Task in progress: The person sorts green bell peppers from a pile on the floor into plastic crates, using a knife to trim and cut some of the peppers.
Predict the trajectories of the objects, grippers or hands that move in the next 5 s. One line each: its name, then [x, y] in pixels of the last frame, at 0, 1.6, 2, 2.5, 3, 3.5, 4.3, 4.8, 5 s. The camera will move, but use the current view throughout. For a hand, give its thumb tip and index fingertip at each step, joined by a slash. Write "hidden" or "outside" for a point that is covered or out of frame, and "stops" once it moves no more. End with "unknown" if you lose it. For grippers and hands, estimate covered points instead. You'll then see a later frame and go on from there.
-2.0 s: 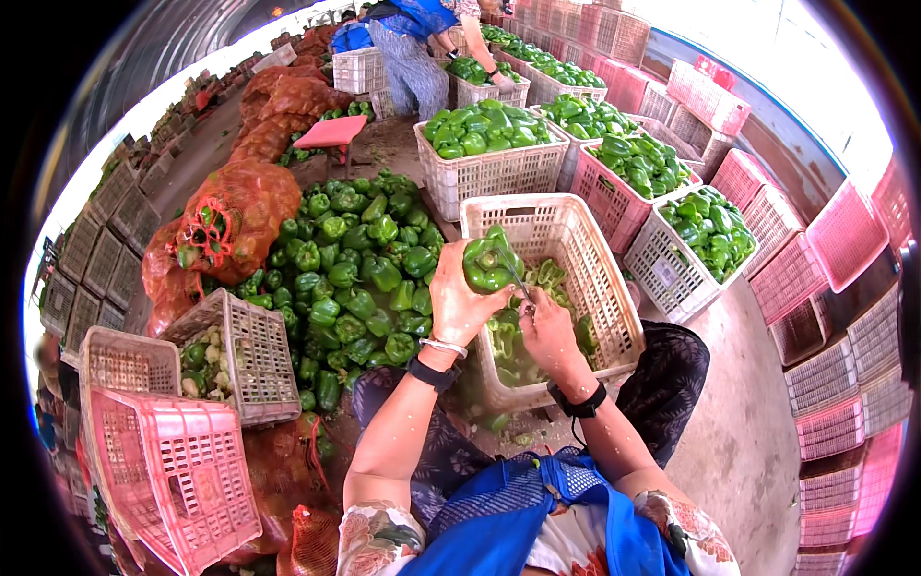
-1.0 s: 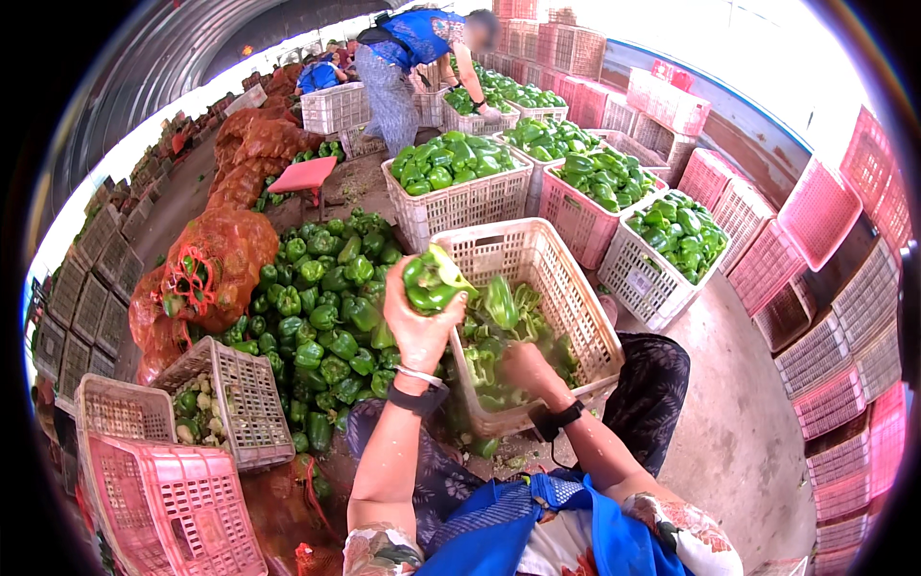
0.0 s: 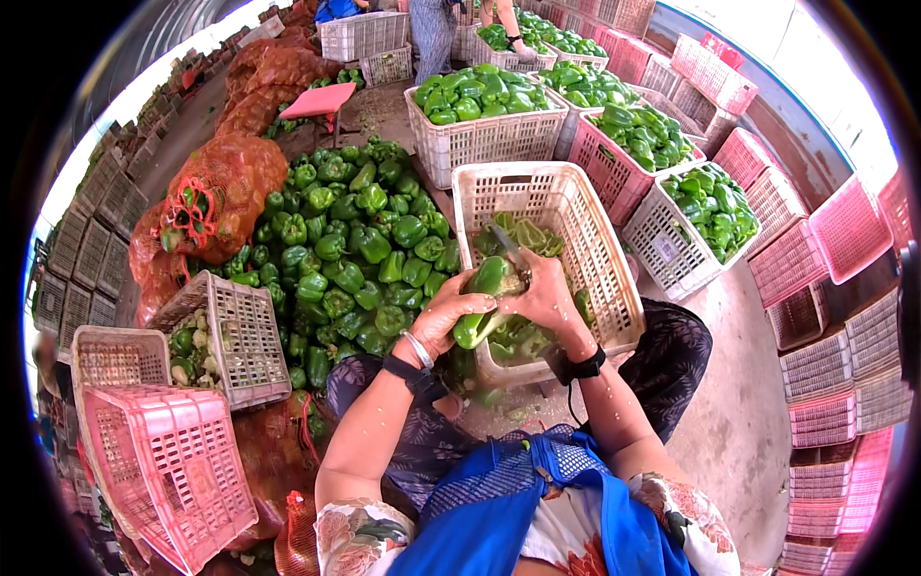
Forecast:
knife: [509, 249] [550, 236] [559, 256] [574, 255] [193, 170] [516, 191] [546, 232] [440, 240] [478, 244]
green bell pepper: [485, 298] [515, 268] [525, 268] [557, 246] [179, 219] hidden hidden hidden hidden
green bell pepper: hidden hidden hidden hidden hidden hidden [373, 244] [411, 218] [445, 224]
left hand: [491, 300]/[496, 274] [505, 266]/[500, 259] [519, 272]/[516, 262] [511, 269]/[495, 252] [327, 314]/[321, 307] [351, 276]/[349, 278] [365, 240]/[367, 237] [375, 199]/[405, 195] [409, 209]/[435, 204]
right hand: [495, 300]/[507, 261] [524, 274]/[532, 265] [541, 266]/[539, 258] [553, 245]/[570, 228] [206, 217]/[205, 184] [490, 219]/[481, 200] [527, 262]/[521, 248] [457, 263]/[454, 240] [479, 262]/[482, 247]

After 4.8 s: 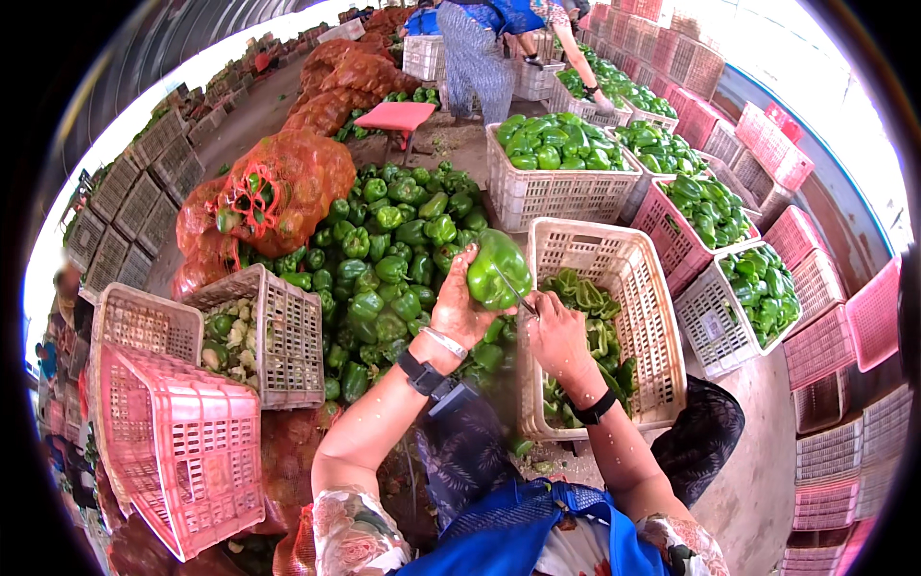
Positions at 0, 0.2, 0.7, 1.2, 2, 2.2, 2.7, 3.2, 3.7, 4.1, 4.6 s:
knife: [518, 295] [554, 307] hidden hidden hidden [636, 290] [581, 315] [585, 318] [605, 316] [663, 318] [658, 317]
green bell pepper: [498, 271] [531, 285] [562, 305] [566, 314] [552, 308] [555, 315] [557, 329] [563, 345] [564, 332] [560, 314] [617, 333]
left hand: [466, 245]/[494, 246] [500, 262]/[524, 262] [537, 287]/[557, 286] [543, 295]/[570, 296] [527, 292]/[557, 290] [535, 296]/[557, 296] [551, 312]/[561, 316] [569, 320]/[572, 322] [565, 310]/[560, 309] [560, 292]/[548, 288] [608, 338]/[604, 329]
right hand: [531, 322]/[532, 298] [552, 325]/[557, 310] [571, 332]/[582, 319] [574, 330]/[585, 313] [641, 332]/[641, 335] [606, 313]/[607, 309] [560, 361]/[567, 327] [566, 363]/[567, 343] [572, 351]/[579, 333] [643, 324]/[636, 327] [630, 334]/[625, 325]

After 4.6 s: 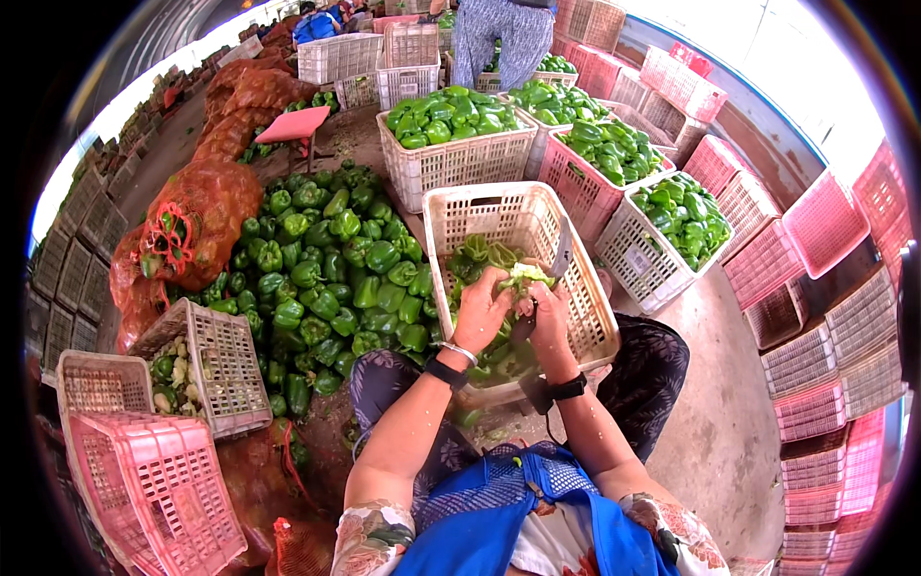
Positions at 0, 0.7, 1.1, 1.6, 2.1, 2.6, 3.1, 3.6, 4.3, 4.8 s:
knife: [561, 256] [546, 258] [553, 264] [557, 264] [547, 272] [555, 277] [554, 285] [227, 214] [537, 282] [524, 299]
green bell pepper: [521, 281] [514, 283] [508, 274] [530, 285] [525, 306] [520, 307] [542, 278] [142, 315] hidden hidden
left hand: [513, 288]/[508, 280] [504, 288]/[505, 276] [494, 285]/[493, 282] [498, 290]/[500, 283] [519, 305]/[511, 304] [512, 304]/[514, 290] [494, 281]/[491, 265] [479, 268]/[473, 261] [330, 320]/[329, 315] [386, 298]/[366, 293]
right hand: [535, 279]/[529, 271] [520, 276]/[520, 280] [513, 285]/[518, 272] [547, 292]/[530, 297] [530, 303]/[528, 304] [542, 294]/[538, 287] [569, 278]/[548, 279] [233, 267]/[235, 250] [540, 297]/[541, 288] [525, 316]/[523, 305]

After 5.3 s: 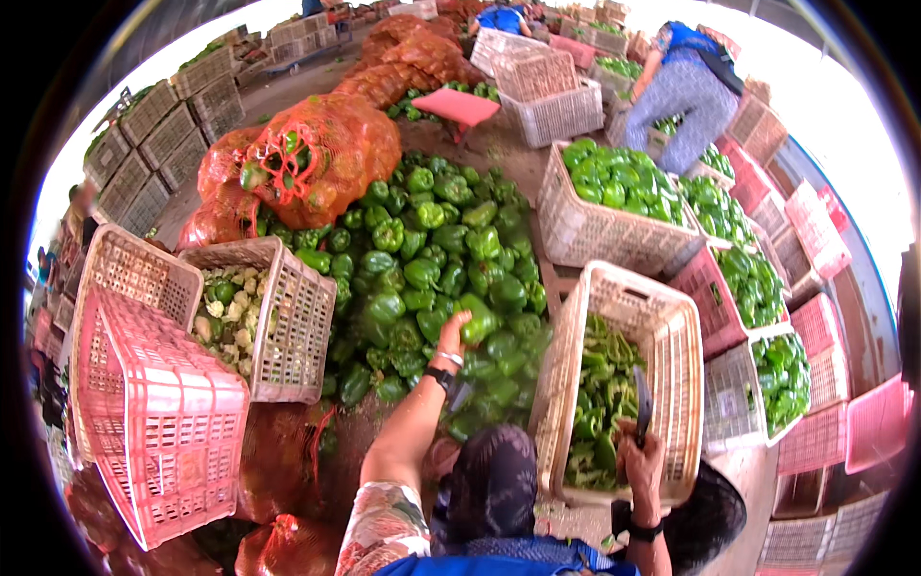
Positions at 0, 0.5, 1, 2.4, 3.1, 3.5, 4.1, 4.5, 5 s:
knife: [642, 406] [614, 401] [689, 404] [722, 400] [698, 400] [685, 400] [687, 403] [689, 403] [686, 419]
green bell pepper: [475, 318] [605, 355] [655, 418] [677, 406] [625, 418] [651, 410] [653, 411] [646, 416] [642, 401]
left hand: [471, 311]/[477, 310] [573, 313]/[613, 322] [645, 381]/[659, 385] [651, 390]/[646, 366] [635, 395]/[644, 390] [630, 409]/[636, 401] [645, 413]/[649, 392] [646, 431]/[653, 403] [642, 414]/[645, 389]
right hand: [624, 435]/[623, 424] [620, 436]/[642, 394] [656, 443]/[696, 400] [702, 423]/[688, 409] [625, 426]/[640, 404] [647, 414]/[660, 406] [655, 422]/[660, 400] [657, 421]/[658, 414] [670, 420]/[680, 414]

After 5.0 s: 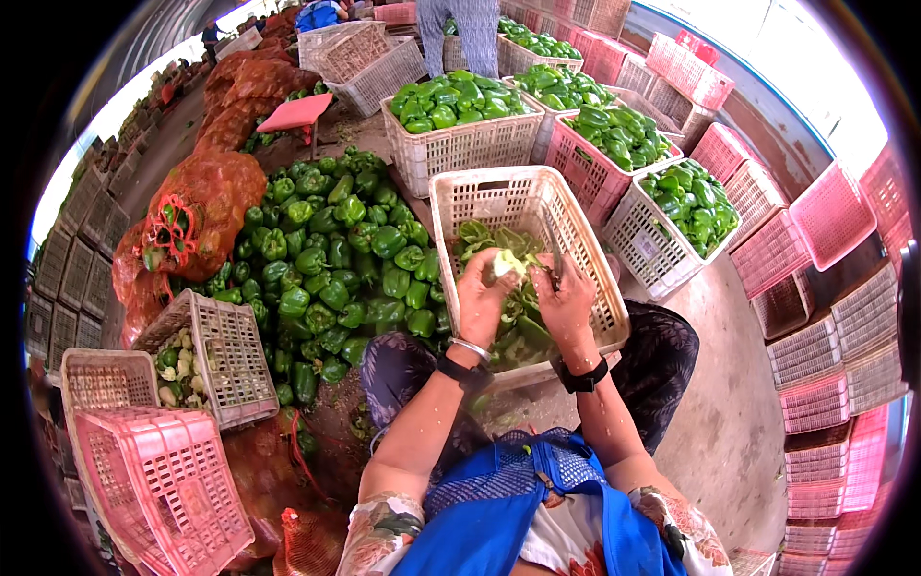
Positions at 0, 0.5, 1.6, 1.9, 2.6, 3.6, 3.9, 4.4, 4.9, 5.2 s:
knife: [555, 259] [548, 230] [555, 266] [565, 261] [422, 275] [543, 258] [577, 254] [587, 242] [519, 245] [538, 256]
green bell pepper: [294, 302] [294, 302] [294, 302] [297, 302] [328, 239] [501, 232] [490, 238] [464, 233] [505, 273] [511, 277]
left hand: [514, 275]/[506, 254] [492, 267]/[499, 252] [308, 319]/[292, 322] [304, 304]/[282, 304] [350, 267]/[323, 246] [488, 264]/[469, 226] [483, 247]/[457, 206] [451, 246]/[449, 213] [497, 264]/[506, 243] [520, 287]/[518, 261]
right hand: [540, 267]/[545, 258] [525, 265]/[525, 258] [564, 289]/[562, 267] [574, 284]/[570, 268] [440, 298]/[427, 277] [520, 302]/[519, 294] [556, 284]/[557, 271] [552, 270]/[554, 257] [512, 284]/[517, 254] [510, 287]/[521, 265]

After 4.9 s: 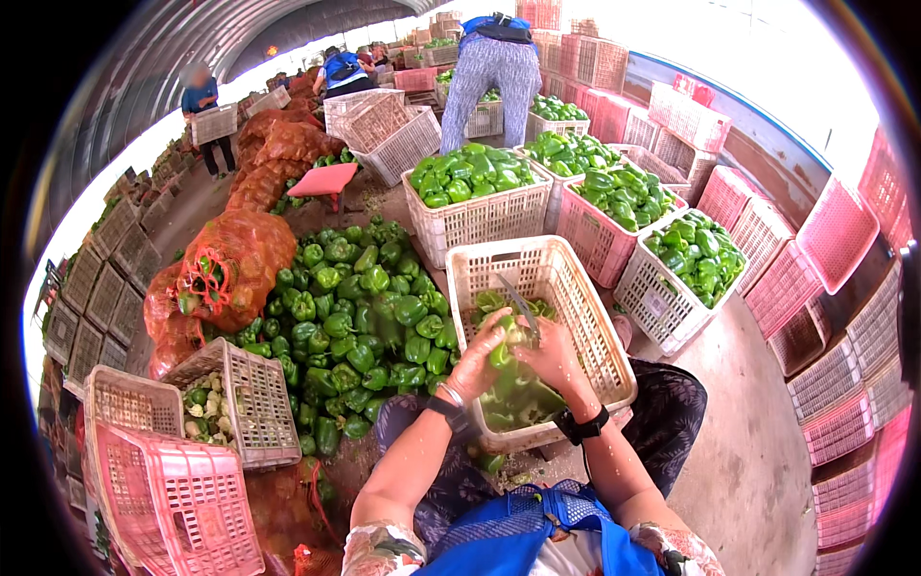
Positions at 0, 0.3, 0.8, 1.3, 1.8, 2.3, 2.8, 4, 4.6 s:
knife: [522, 311] [541, 320] [546, 325] [604, 304] [576, 299] [586, 322] [565, 286] [550, 333] [510, 327]
green bell pepper: [507, 337] [513, 340] [520, 338] [523, 337] [541, 331] [528, 332] [350, 312] hidden hidden
green bell pepper: hidden hidden hidden hidden hidden hidden hidden [411, 374] [392, 347]
left hand: [501, 329]/[511, 310] [524, 349]/[523, 325] [528, 347]/[526, 329] [537, 340]/[527, 323] [532, 332]/[531, 327] [536, 331]/[525, 324] [335, 312]/[348, 303] [423, 386]/[412, 375] [380, 363]/[376, 330]
right hand: [516, 347]/[521, 319] [515, 350]/[526, 329] [525, 347]/[531, 327] [571, 314]/[572, 311] [555, 317]/[549, 310] [568, 310]/[571, 304] [543, 318]/[537, 302] [555, 357]/[552, 346] [506, 366]/[498, 354]

